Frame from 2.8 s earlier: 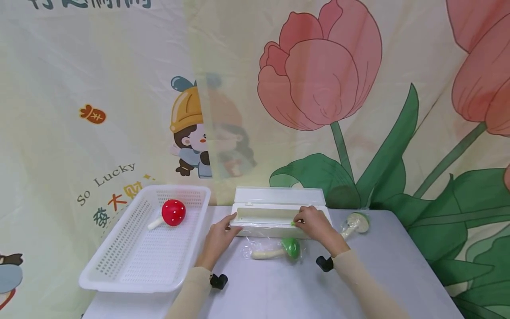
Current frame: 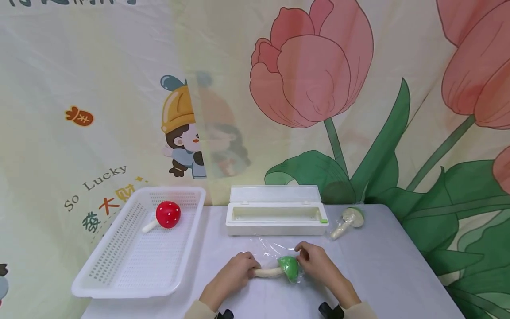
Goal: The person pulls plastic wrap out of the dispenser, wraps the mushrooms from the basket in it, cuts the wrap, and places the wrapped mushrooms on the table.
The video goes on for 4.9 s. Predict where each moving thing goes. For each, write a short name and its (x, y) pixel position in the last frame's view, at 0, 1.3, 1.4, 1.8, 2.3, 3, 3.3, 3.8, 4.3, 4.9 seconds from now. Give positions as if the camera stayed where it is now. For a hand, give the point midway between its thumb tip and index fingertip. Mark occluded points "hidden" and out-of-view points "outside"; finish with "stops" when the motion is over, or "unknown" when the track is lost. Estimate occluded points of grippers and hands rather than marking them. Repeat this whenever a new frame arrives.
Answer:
green-capped toy mushroom: (280, 270) (279, 272) (280, 270) (281, 270) (277, 274) (281, 266) (277, 270) (278, 279) stops
clear plastic wrap sheet: (274, 257) (267, 263) (266, 262) (267, 264) (269, 266) (269, 265) (271, 267) (272, 273) stops
left hand: (256, 273) (248, 287) (246, 287) (242, 284) (253, 270) (257, 280) (251, 279) (254, 280) (249, 275) (251, 288)
right hand: (296, 256) (286, 261) (287, 261) (287, 260) (283, 257) (286, 265) (298, 263) (299, 272) (295, 266) (295, 269)

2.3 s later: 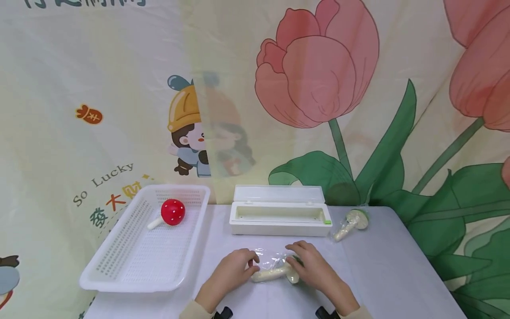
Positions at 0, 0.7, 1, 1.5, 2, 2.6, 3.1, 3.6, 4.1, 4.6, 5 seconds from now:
green-capped toy mushroom: (279, 273) (283, 265) (279, 270) (280, 278) (279, 280) (280, 281) (278, 265) (274, 266) (270, 261) (272, 262) (273, 264)
clear plastic wrap sheet: (272, 264) (271, 263) (273, 266) (273, 272) (274, 275) (273, 276) (271, 265) stops
left hand: (256, 269) (260, 279) (253, 278) (256, 279) (251, 273) (253, 287) (252, 272) (248, 277) stops
right hand: (285, 257) (289, 265) (300, 263) (302, 272) (298, 266) (297, 269) (290, 266) (291, 264) (284, 259) (289, 259) (292, 257)

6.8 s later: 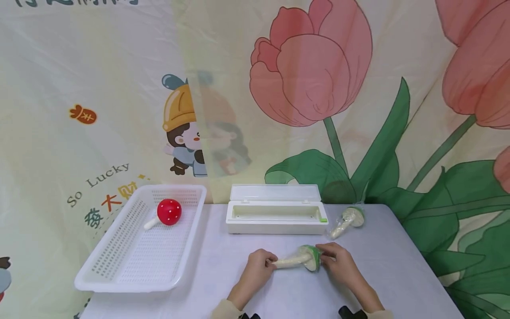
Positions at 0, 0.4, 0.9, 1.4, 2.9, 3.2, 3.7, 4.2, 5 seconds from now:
green-capped toy mushroom: (301, 260) (320, 259) (344, 249) (357, 238) (362, 236) stops
clear plastic wrap sheet: (299, 259) (317, 258) (342, 248) (354, 238) (361, 237) stops
left hand: (274, 266) (293, 266) (320, 262) (336, 258) (291, 223) (269, 207) (251, 212) (256, 217) (256, 214)
right hand: (318, 254) (338, 253) (360, 240) (371, 229) (334, 209) (316, 212) (311, 216) stops

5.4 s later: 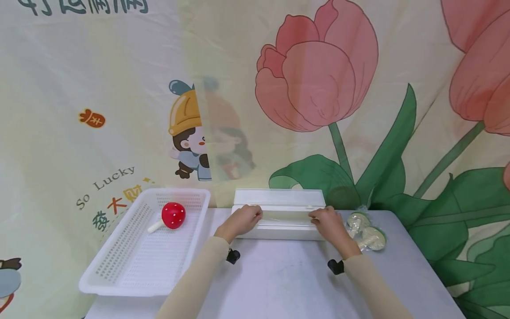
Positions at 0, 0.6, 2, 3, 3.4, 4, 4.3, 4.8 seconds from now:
clear plastic wrap sheet: (284, 218) (280, 218) (275, 221) (270, 219) (272, 222) (275, 224) (269, 224) (272, 218)
left hand: (258, 219) (260, 218) (259, 225) (238, 219) (247, 225) (244, 235) (246, 227) (246, 218)
right hand: (309, 220) (296, 222) (287, 225) (287, 225) (287, 227) (297, 221) (284, 227) (291, 224)

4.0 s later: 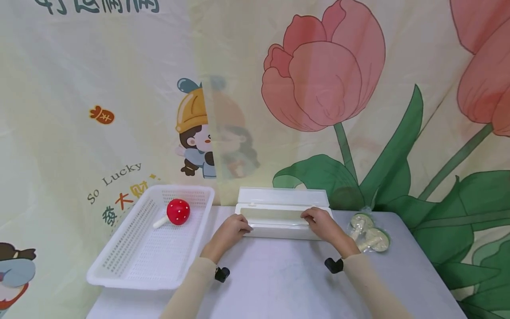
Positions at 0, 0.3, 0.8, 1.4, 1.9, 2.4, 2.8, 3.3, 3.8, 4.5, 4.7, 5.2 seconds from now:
clear plastic wrap sheet: (278, 222) (273, 222) (275, 217) (275, 208) (275, 226) (281, 231) (283, 231) (281, 231) (281, 232) (280, 234) (283, 238) (287, 245)
left hand: (248, 233) (249, 225) (250, 216) (247, 205) (245, 229) (242, 245) (241, 247) (240, 247) (240, 246) (240, 247) (240, 249) (241, 259)
right hand: (301, 221) (287, 226) (295, 223) (296, 208) (300, 234) (319, 230) (324, 235) (317, 240) (318, 241) (322, 246) (325, 254) (334, 273)

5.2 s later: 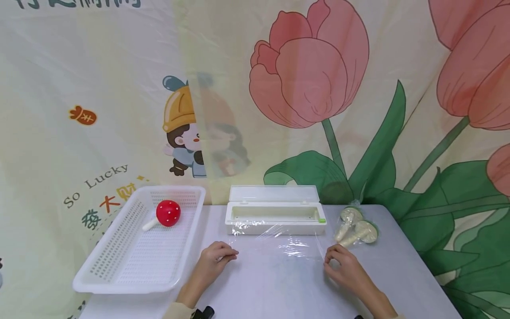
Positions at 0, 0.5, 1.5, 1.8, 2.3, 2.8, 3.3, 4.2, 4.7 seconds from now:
clear plastic wrap sheet: (279, 241) (278, 240) (274, 242) (273, 241) (272, 240) (273, 240) (275, 240) (278, 217) (278, 211)
left hand: (234, 257) (233, 256) (231, 253) (231, 253) (231, 253) (231, 253) (231, 251) (234, 215) (233, 204)
right hand: (325, 266) (324, 260) (314, 253) (309, 247) (308, 249) (311, 251) (316, 249) (319, 218) (321, 207)

